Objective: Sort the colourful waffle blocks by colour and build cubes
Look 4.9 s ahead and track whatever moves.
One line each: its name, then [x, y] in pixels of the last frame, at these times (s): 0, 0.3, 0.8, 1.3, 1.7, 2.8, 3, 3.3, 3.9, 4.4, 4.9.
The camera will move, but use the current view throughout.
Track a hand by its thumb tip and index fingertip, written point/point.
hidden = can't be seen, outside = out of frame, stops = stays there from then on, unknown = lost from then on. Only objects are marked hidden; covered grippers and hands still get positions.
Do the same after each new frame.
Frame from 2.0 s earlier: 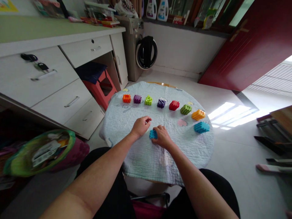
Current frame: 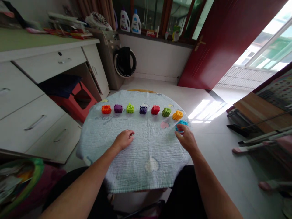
stack of blue waffle tiles: [182, 126] [182, 126] [182, 126] [182, 126] [182, 126] [176, 126] [168, 126] [152, 126] [141, 128] [141, 125] [141, 125]
stack of yellow waffle tiles: [177, 116] [177, 116] [177, 116] [177, 116] [177, 116] [177, 116] [177, 116] [177, 116] [177, 114] [177, 114] [172, 115]
left hand: [133, 137]/[134, 135] [131, 141]/[133, 137] [131, 141]/[134, 138] [132, 142]/[134, 137] [131, 142]/[134, 138] [132, 143]/[135, 138] [132, 143]/[135, 138] [140, 142]/[138, 128] [140, 134]/[139, 128] [128, 123]/[125, 115] [112, 114]/[109, 107]
right hand: [176, 133]/[176, 127] [157, 153]/[153, 148] [161, 150]/[158, 146] unknown

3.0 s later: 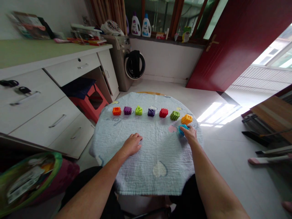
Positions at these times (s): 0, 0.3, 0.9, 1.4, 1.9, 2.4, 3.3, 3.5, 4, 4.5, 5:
stack of blue waffle tiles: [177, 130] [161, 130] [150, 131] [150, 130] [150, 130] [150, 130] hidden hidden hidden hidden hidden
stack of yellow waffle tiles: [187, 120] [187, 120] [186, 118] [186, 118] [180, 119] [153, 131] [148, 132] [148, 132] [148, 132] hidden hidden
stack of orange waffle tiles: [117, 111] [117, 111] [117, 111] [117, 111] [119, 110] [121, 118] [140, 133] [140, 135] [140, 135] hidden hidden
stack of red waffle tiles: [163, 113] [163, 113] [163, 113] [163, 113] [163, 113] [163, 113] [161, 113] [158, 115] [156, 117] [150, 129] [141, 129]
left hand: [140, 145]/[143, 141] [148, 145]/[146, 131] [149, 137]/[147, 131] [137, 125]/[134, 117] [121, 115]/[119, 109] [128, 121]/[122, 118] [142, 129]/[141, 120] [128, 120]/[129, 115] [127, 125]/[127, 122] [146, 135]/[147, 127] [137, 123]/[136, 112]

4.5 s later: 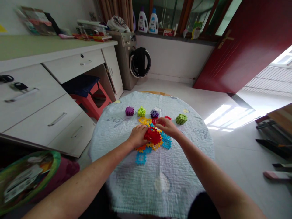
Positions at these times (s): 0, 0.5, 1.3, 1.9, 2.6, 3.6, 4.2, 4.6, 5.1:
stack of red waffle tiles: [153, 134] [143, 134] [143, 134] [143, 134] hidden hidden hidden hidden hidden
stack of purple waffle tiles: [130, 111] [130, 111] [131, 119] [134, 121] [147, 131] [152, 129] [152, 129] [152, 129] hidden
stack of dark violet waffle tiles: [155, 114] [155, 114] [152, 114] [159, 126] [160, 132] hidden hidden hidden hidden
stack of lime waffle tiles: [141, 112] [141, 112] [141, 112] [141, 112] [141, 112] [141, 112] [142, 112] [144, 114] [146, 123]
stack of olive green waffle tiles: [182, 119] [182, 119] [182, 119] [182, 119] [182, 119] [182, 119] [180, 119] [179, 122] [164, 126]
left hand: [148, 140]/[150, 131] [139, 125]/[139, 113] [130, 125]/[132, 115] [138, 126]/[136, 118] [145, 146]/[141, 122] [141, 124]/[141, 127] [143, 121]/[142, 110] [142, 119]/[144, 111] [149, 127]/[144, 121]
right hand: [156, 126]/[156, 123] [158, 127]/[159, 120] [153, 119]/[151, 110] [156, 130]/[155, 124] [158, 144]/[163, 122] unknown

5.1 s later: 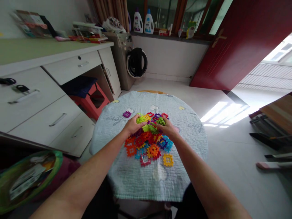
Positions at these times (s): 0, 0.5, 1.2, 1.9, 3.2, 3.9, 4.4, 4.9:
stack of lime waffle tiles: [143, 120] [142, 129] [144, 121] [149, 124] hidden hidden hidden hidden
pile of mixed-colour waffle tiles: [149, 140] [149, 140] [151, 137] [150, 141] [151, 141] [151, 140] [153, 134] [153, 137]
left hand: [146, 123]/[142, 118] [138, 125]/[136, 124] [151, 149]/[150, 125] [152, 132]/[152, 118] [144, 150]/[142, 127] [142, 158]/[141, 132] [151, 143]/[150, 128] [150, 121]/[147, 113]

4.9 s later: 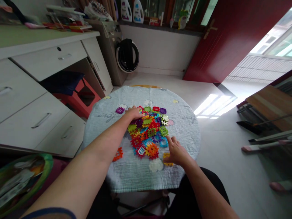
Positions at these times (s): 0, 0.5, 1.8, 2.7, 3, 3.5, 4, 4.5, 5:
pile of mixed-colour waffle tiles: [148, 131] [143, 133] [141, 130] [140, 131] [140, 130] [144, 131] [143, 135] [140, 135] [139, 137]
left hand: [144, 115]/[140, 108] [139, 126]/[140, 119] [116, 159]/[120, 141] [125, 134]/[126, 123] [131, 135]/[128, 122] [133, 135]/[125, 122] [134, 139]/[125, 122] [133, 138]/[125, 122] [131, 139]/[123, 123]
right hand: [165, 159]/[164, 136] [158, 143]/[157, 136] [148, 133]/[151, 119] [148, 130]/[150, 121] [144, 136]/[142, 125] [150, 109]/[152, 104] [146, 119]/[146, 119] [133, 111]/[136, 106] [127, 117]/[131, 118]

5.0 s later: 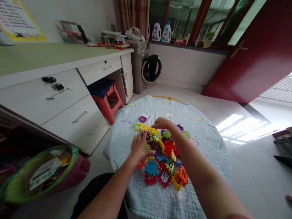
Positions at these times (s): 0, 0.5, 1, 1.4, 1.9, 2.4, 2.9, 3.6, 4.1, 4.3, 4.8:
pile of mixed-colour waffle tiles: [161, 152] [160, 153] [164, 153] [163, 155] [165, 156] [166, 155] [166, 153] [164, 153] [167, 154] [167, 155] [163, 152]
left hand: [153, 152]/[146, 133] [153, 153]/[147, 134] [151, 141]/[144, 130] [151, 136]/[148, 131] [148, 173]/[147, 140] [153, 174]/[155, 145] [156, 161]/[154, 139] [157, 160]/[153, 141] [167, 159]/[165, 145] [165, 150]/[163, 141] [159, 168]/[157, 138]
right hand: [151, 128]/[154, 129] [143, 129]/[143, 127] [176, 122]/[175, 123] [169, 132]/[168, 134] [193, 168]/[192, 148] [186, 168]/[185, 148] [181, 150]/[178, 142] [171, 158]/[168, 154] [192, 151]/[189, 148] [186, 164]/[185, 156] [173, 152]/[175, 139]

